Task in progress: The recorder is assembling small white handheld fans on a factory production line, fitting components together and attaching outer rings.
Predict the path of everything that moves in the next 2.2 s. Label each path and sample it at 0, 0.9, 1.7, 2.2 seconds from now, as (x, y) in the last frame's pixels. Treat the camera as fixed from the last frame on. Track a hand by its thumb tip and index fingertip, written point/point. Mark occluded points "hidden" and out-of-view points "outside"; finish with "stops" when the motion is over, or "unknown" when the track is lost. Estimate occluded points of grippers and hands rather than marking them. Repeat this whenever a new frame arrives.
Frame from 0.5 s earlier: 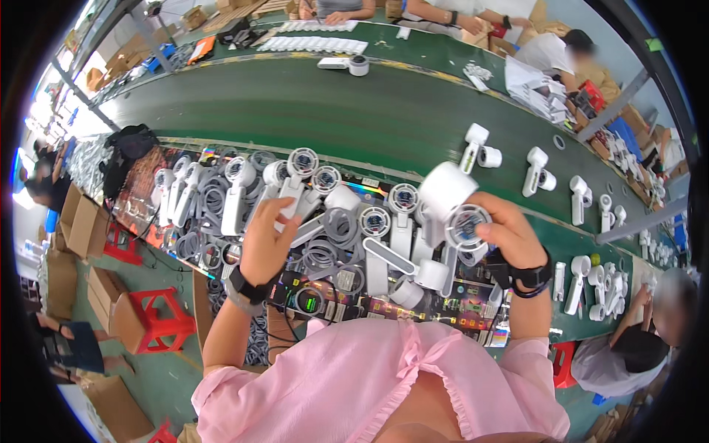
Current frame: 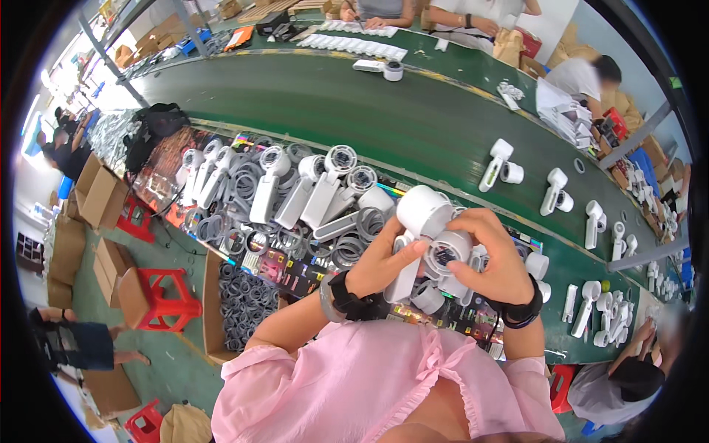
white handheld fan body: (413, 238) (428, 273) (427, 279) (428, 291)
left hand: (422, 248)/(417, 211) (418, 250)/(423, 230) (428, 246)/(438, 268) (439, 254)/(450, 289)
right hand: (456, 265)/(455, 229) (450, 245)/(462, 233) (438, 239)/(423, 234) (436, 235)/(426, 239)

